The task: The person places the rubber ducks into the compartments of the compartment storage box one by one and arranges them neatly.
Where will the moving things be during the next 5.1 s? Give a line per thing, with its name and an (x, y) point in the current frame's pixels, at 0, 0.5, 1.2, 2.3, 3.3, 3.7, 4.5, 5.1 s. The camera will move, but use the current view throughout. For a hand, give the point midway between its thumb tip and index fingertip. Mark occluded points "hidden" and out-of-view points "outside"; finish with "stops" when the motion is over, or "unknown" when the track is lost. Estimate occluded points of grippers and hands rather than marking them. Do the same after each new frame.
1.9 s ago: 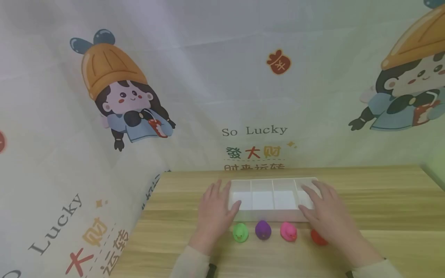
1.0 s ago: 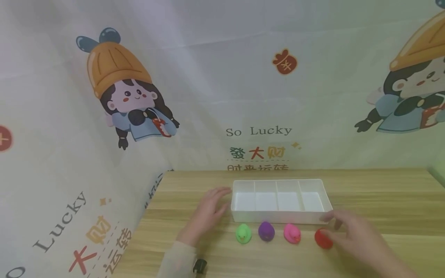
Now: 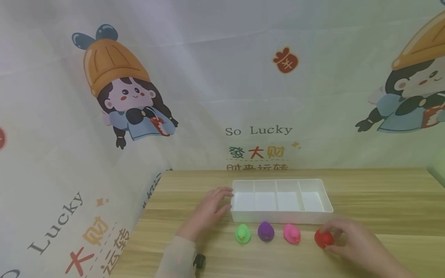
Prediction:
red rubber duck: (324, 238) (324, 238) (319, 231) (293, 223) (273, 214) (269, 209) (263, 204) (258, 202)
right hand: (311, 234) (311, 234) (307, 227) (283, 221) (264, 211) (260, 207) (254, 202) (249, 199)

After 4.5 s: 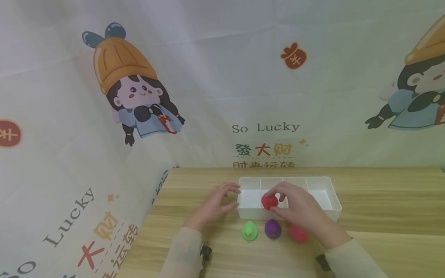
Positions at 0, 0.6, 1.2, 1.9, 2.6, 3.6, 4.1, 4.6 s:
red rubber duck: (270, 201) (265, 199) (259, 197) (253, 194) (250, 196) stops
right hand: (260, 199) (256, 196) (250, 194) (243, 191) stops

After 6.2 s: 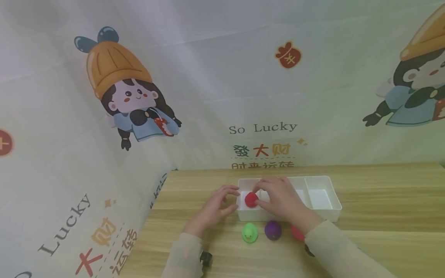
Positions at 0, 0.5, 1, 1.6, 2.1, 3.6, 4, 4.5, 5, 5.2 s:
right hand: (247, 194) (254, 196) (261, 201) (269, 202) (273, 203) (289, 214) (289, 219) (291, 226) stops

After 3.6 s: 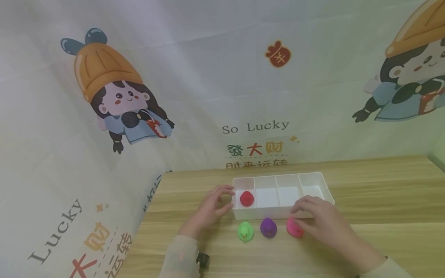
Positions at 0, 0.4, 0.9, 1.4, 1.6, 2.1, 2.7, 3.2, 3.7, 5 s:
pink rubber duck: (295, 227) (295, 227) (295, 227) (296, 226) (296, 226) (295, 226) (295, 226) (295, 226) (294, 224) (288, 211)
right hand: (283, 212) (283, 217) (286, 223) (287, 224) (287, 224) (286, 223) (284, 224) (283, 223) (282, 220) (278, 207)

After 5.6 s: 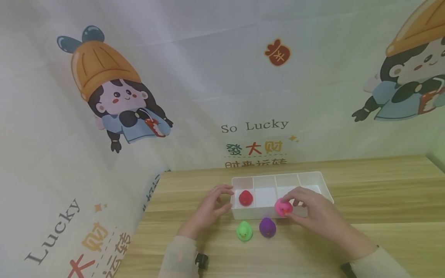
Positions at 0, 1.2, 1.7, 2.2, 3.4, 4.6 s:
pink rubber duck: (284, 207) (273, 199) (270, 197) (266, 195) stops
right hand: (274, 203) (265, 196) (261, 194) (258, 192) (254, 192) (253, 193)

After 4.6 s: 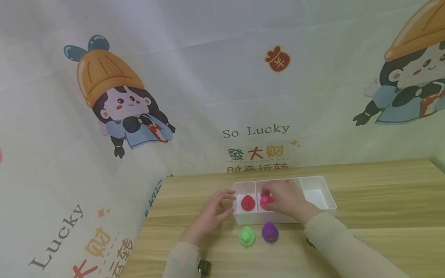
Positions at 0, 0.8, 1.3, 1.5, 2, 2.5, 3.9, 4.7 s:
right hand: (255, 197) (256, 197) (260, 196) (260, 197) (261, 203) (262, 208) (261, 227) (260, 228)

